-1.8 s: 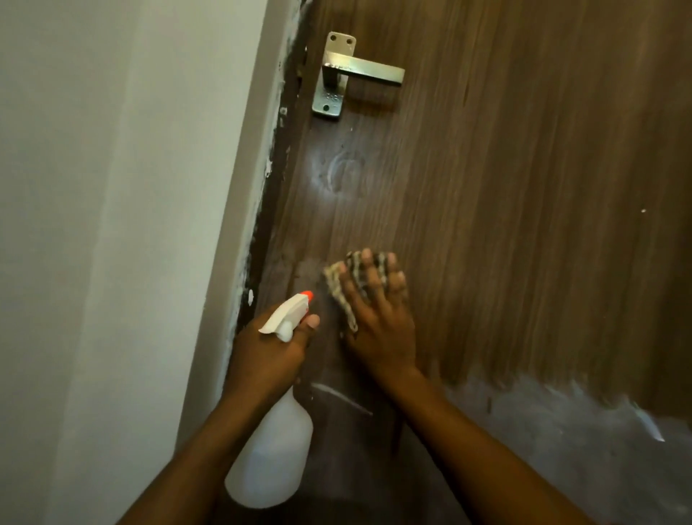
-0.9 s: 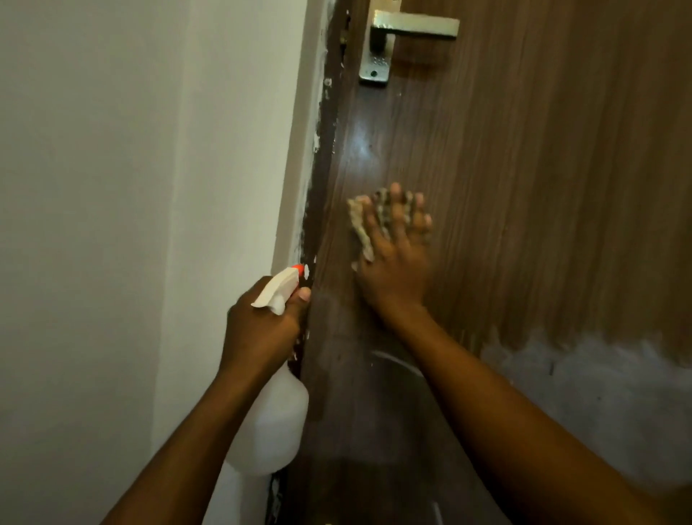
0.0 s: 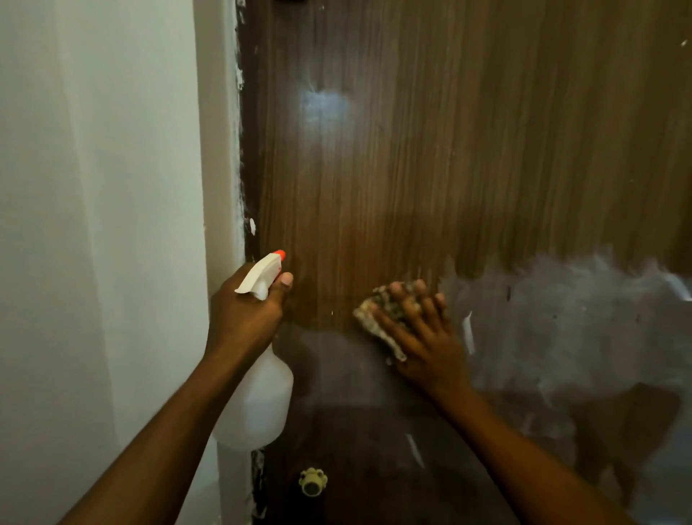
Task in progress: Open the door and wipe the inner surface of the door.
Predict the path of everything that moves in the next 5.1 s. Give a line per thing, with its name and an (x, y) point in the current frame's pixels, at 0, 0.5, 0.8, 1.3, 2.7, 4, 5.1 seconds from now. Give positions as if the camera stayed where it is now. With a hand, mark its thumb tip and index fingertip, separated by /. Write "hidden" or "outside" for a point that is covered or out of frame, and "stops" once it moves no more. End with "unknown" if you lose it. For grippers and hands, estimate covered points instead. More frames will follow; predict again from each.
white spray bottle with red nozzle: (256, 368) (330, 384) (367, 365) (435, 371) (561, 407) outside (675, 486)
checkered cleaning cloth: (389, 314) (465, 305) (496, 274) (480, 289) (678, 326) outside outside
left hand: (288, 270)/(266, 260) (365, 298)/(343, 280) (399, 280)/(378, 266) (461, 289)/(452, 280) (604, 330)/(560, 308) outside (691, 420)/(659, 392)
right hand: (384, 337)/(380, 298) (450, 330)/(459, 286) (473, 305)/(489, 258) (473, 312)/(475, 276) (650, 349)/(677, 306) outside outside

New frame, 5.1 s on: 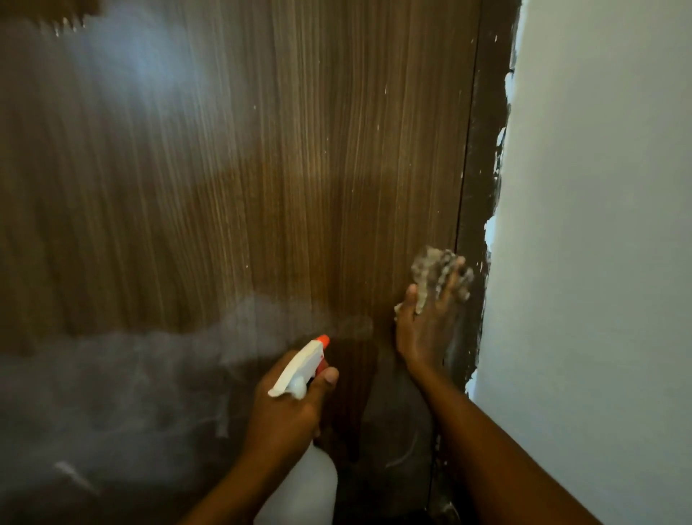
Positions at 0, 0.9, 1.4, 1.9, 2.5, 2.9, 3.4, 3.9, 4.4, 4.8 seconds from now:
white spray bottle with red nozzle: (297, 455) (197, 498) outside outside outside outside outside outside outside outside
checkered cleaning cloth: (437, 277) (369, 326) (261, 317) (191, 343) (100, 413) outside outside outside outside outside
left hand: (330, 376)/(315, 350) (231, 390)/(213, 365) (175, 413)/(168, 389) (69, 447)/(63, 425) outside outside outside outside outside outside
right hand: (416, 283)/(457, 256) (344, 328)/(389, 312) (229, 347)/(258, 299) (166, 384)/(178, 324) (108, 442)/(76, 403) outside outside outside outside outside

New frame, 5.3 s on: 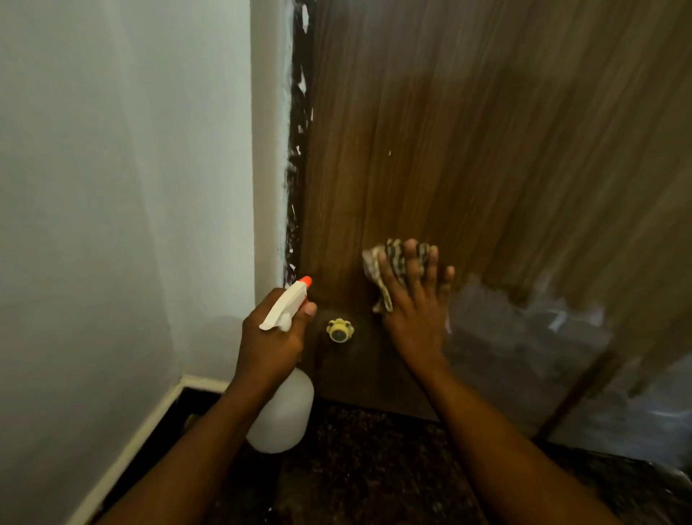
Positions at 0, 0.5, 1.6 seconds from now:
white spray bottle with red nozzle: (281, 381) (324, 383) (448, 425)
checkered cleaning cloth: (394, 268) (440, 285) (515, 334)
left hand: (312, 301)/(301, 288) (356, 305)/(334, 297) (483, 362)/(484, 343)
right hand: (384, 293)/(392, 250) (412, 305)/(446, 266) (493, 348)/(530, 317)

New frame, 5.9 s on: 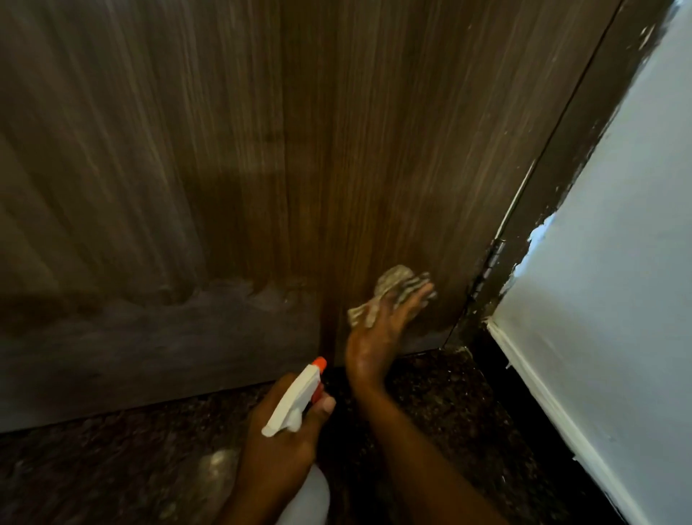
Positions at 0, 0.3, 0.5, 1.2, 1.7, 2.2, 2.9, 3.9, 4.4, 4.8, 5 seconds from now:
white spray bottle with red nozzle: hidden (232, 493) (187, 505) outside outside outside outside outside outside outside outside
checkered cleaning cloth: hidden (392, 291) (305, 316) (299, 295) (196, 330) (83, 347) outside (10, 358) outside (126, 381) (115, 334)

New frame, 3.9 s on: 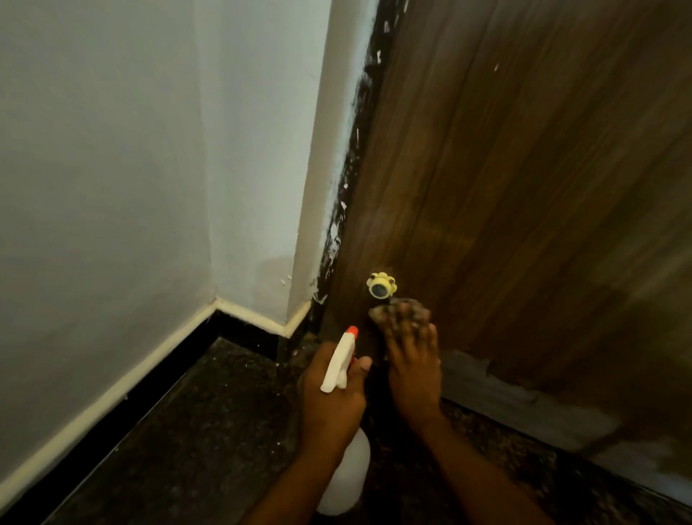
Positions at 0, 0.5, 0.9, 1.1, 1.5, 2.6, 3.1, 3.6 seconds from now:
white spray bottle with red nozzle: (342, 435) (332, 427) (364, 455) (383, 459) (416, 459) (557, 508) (597, 515) outside
checkered cleaning cloth: (400, 316) (338, 266) (439, 368) (475, 338) (509, 375) (659, 413) outside outside
left hand: (368, 360)/(355, 343) (356, 359)/(339, 334) (407, 399)/(397, 376) (420, 399)/(409, 373) (450, 401)/(435, 369) (600, 447)/(607, 427) (652, 468)/(636, 422) outside/(660, 515)
right hand: (398, 356)/(388, 315) (339, 292)/(335, 257) (442, 402)/(440, 368) (459, 371)/(475, 331) (474, 381)/(521, 374) (620, 415)/(661, 410) outside outside

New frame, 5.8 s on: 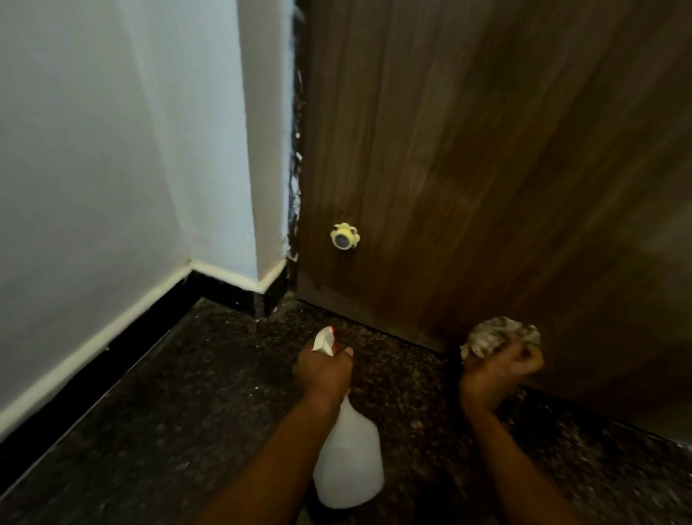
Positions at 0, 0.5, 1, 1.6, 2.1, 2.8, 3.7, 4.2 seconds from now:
white spray bottle with red nozzle: (345, 431) (319, 403) (295, 398) (348, 410) (476, 466) (469, 407) hidden hidden
checkered cleaning cloth: (498, 337) (379, 319) (293, 279) (445, 350) (608, 409) (545, 348) hidden hidden
left hand: (348, 350)/(328, 336) (322, 328)/(304, 309) (299, 322)/(280, 303) (361, 333)/(341, 310) (499, 392)/(468, 367) (490, 333)/(478, 328) unknown
right hand: (497, 326)/(512, 333) (390, 347)/(383, 331) (296, 307)/(290, 301) (459, 374)/(462, 371) (601, 430)/(595, 422) (535, 357)/(551, 346) unknown

